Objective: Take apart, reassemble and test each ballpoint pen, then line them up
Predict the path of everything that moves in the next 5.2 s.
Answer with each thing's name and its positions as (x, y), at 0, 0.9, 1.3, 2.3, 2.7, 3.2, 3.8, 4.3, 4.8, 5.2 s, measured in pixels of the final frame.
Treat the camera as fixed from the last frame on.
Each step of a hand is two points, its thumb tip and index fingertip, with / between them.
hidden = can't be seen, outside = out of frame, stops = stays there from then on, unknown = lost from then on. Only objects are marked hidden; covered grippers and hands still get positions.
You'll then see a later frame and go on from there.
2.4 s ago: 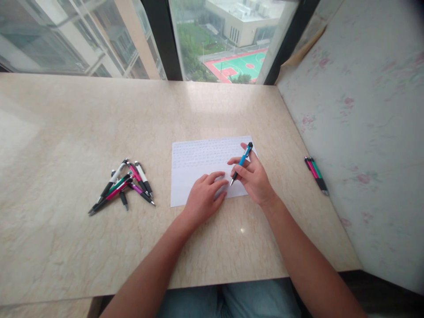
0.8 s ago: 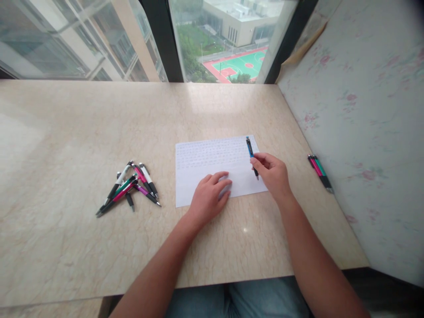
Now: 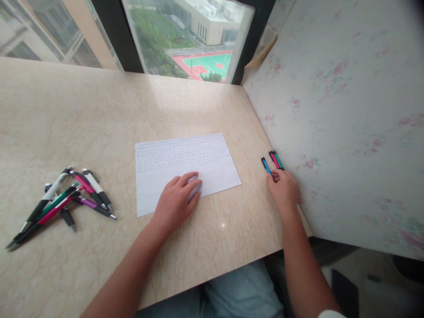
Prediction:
light blue ballpoint pen: (268, 170) (275, 165) (273, 164) (274, 168) stops
purple ballpoint pen (barrel): (93, 206) (93, 206) (93, 206) (93, 206) (93, 206) (91, 220) (88, 219) (109, 239) (165, 178) (163, 185)
silver pen tip cone: (113, 217) (113, 217) (113, 217) (113, 217) (113, 217) hidden hidden (147, 250) (193, 178) hidden
black rubber pen grip: (103, 212) (103, 212) (103, 212) (103, 212) (103, 212) (102, 217) (101, 222) (133, 244) (183, 179) (185, 181)
left hand: (197, 192)/(203, 185) (197, 192)/(202, 184) (197, 193)/(202, 186) (166, 191)/(170, 184) (92, 215)/(89, 211) (108, 209)/(91, 210) (114, 223)/(99, 217) (144, 243)/(128, 226) (189, 182)/(185, 179) (180, 183)/(184, 181)
right hand: (271, 175)/(270, 173) (278, 170)/(277, 166) (273, 168)/(273, 165) (193, 176)/(200, 186) (190, 181)/(197, 191) (192, 178)/(199, 189) (191, 179)/(198, 189) (189, 181)/(194, 191) (194, 172)/(195, 189) (194, 169)/(195, 190)

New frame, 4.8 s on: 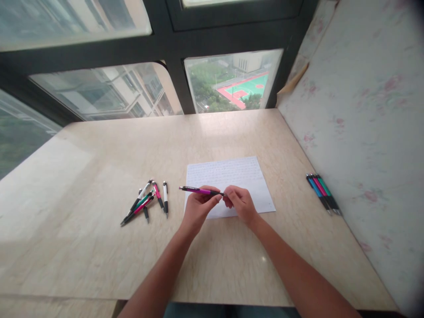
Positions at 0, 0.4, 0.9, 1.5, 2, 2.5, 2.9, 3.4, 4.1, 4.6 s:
purple ballpoint pen (barrel): (204, 192) (202, 197) (202, 190) (202, 192) (201, 192) (202, 192) (198, 188) (192, 187) (181, 186) (198, 190)
silver pen tip cone: (225, 194) hidden hidden hidden hidden (225, 191) (224, 187) (227, 187) (224, 179) (219, 181)
black rubber pen grip: (217, 193) (219, 196) (217, 192) (220, 192) (219, 191) (219, 191) (216, 188) (212, 185) (202, 182) (219, 191)
left hand: (222, 197)/(219, 194) (215, 197)/(219, 196) (212, 192)/(213, 191) (214, 193)/(215, 191) (213, 191)/(214, 189) (214, 191)/(215, 190) (211, 188)/(212, 186) (206, 186)/(207, 184) (196, 183)/(197, 182) (213, 190)/(215, 188)
right hand: (226, 189)/(227, 204) (226, 186)/(227, 204) (223, 192)/(225, 202) (226, 188)/(230, 203) (225, 191)/(224, 191) (226, 189)/(226, 193) (226, 190)/(226, 189) (229, 187)/(230, 185) (227, 181)/(223, 181) (221, 195)/(218, 190)

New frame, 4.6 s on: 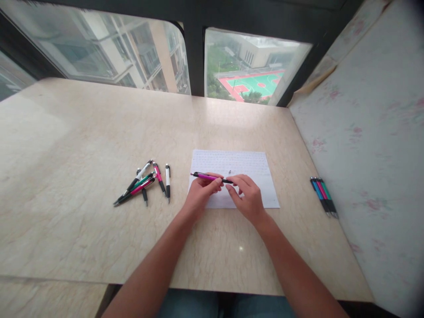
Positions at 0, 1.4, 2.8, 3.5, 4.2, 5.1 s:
black rubber pen grip: (227, 181) (233, 170) stops
black inner pen tube: hidden (222, 173) (229, 179) (230, 180) (235, 179) (242, 177)
left hand: (222, 180)/(222, 178) (210, 171)/(213, 172) (219, 176)/(220, 177) (220, 178)/(222, 178) (221, 178)/(222, 177) (215, 174)/(218, 174)
right hand: (229, 185)/(225, 181) (233, 175)/(232, 172) (234, 181)/(233, 179) (235, 179)/(233, 187) (236, 181)/(235, 179) (244, 178)/(244, 176)

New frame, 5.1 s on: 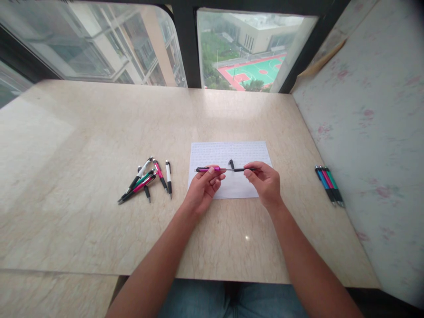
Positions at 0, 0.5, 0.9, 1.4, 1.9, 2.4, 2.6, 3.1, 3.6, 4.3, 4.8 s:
black inner pen tube: (242, 170) (250, 163) (238, 163) (235, 165) stops
thin pen ink refill: (227, 170) (226, 166) (225, 168) (230, 170) (230, 172) (228, 169) (226, 167) (228, 169) (228, 171) (231, 176) (241, 163)
left hand: (214, 168)/(217, 168) (211, 166)/(213, 167) (213, 167)/(216, 167) (217, 169)/(218, 168) (220, 171)/(220, 168) (217, 169)/(217, 166) (214, 168)/(214, 165) (216, 169)/(215, 167) (218, 170)/(217, 168) (222, 173)/(222, 170) (213, 168)/(213, 167)
right hand: (245, 171)/(244, 168) (252, 165)/(251, 162) (241, 172)/(236, 166) (251, 165)/(242, 165) (236, 174)/(235, 177) (239, 173)/(238, 172) (243, 169)/(242, 169) (242, 167)/(241, 168) (246, 166)/(242, 169) (236, 177)/(231, 177) (248, 170)/(245, 170)

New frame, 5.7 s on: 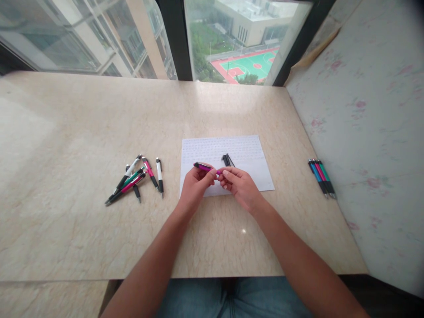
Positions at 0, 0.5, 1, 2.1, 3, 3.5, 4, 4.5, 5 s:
purple ballpoint pen (barrel): (208, 169) (208, 169) (205, 167) (205, 168) (209, 168) (211, 167) (228, 156) (239, 156) (239, 158)
left hand: (217, 171)/(214, 171) (219, 172)/(215, 171) (215, 170)/(212, 169) (214, 169)/(212, 168) (214, 170)/(205, 158) (215, 170)/(208, 157) (212, 168)/(212, 166) (213, 170)/(213, 169) (222, 176)/(221, 186)
right hand: (223, 171)/(218, 173) (221, 173)/(218, 172) (239, 163)/(237, 162) (228, 168)/(223, 165) (215, 179)/(213, 182) (215, 181)/(213, 176) (230, 166)/(227, 162) (246, 163)/(241, 160) (226, 174)/(228, 187)

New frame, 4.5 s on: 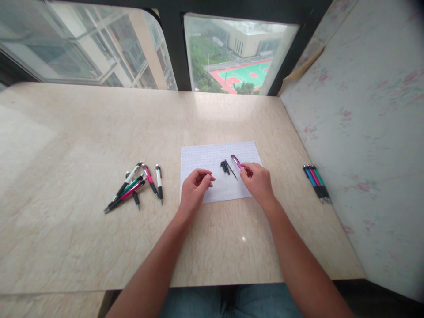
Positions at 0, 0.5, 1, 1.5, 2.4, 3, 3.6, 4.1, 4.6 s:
purple ballpoint pen (barrel): (237, 163) (237, 164) (237, 164) (237, 164) (216, 171) (211, 175) stops
thin pen ink refill: (231, 170) (231, 170) (231, 170) (231, 170) (231, 170) (231, 170) (232, 172) (216, 182) (219, 180)
left hand: (212, 176)/(212, 175) (221, 182)/(220, 192) (221, 185)/(217, 197) (223, 186)/(219, 198) (218, 176)/(218, 175) (216, 175)/(219, 177) (214, 174)/(217, 173) (209, 172)/(211, 173) (212, 174)/(214, 175)
right hand: (244, 169)/(240, 167) (224, 180)/(227, 193) (221, 182)/(226, 195) (234, 173)/(234, 187) (226, 180)/(224, 180) (239, 172)/(233, 169) (237, 172)/(234, 172) (221, 184)/(218, 183) (224, 181)/(221, 181)

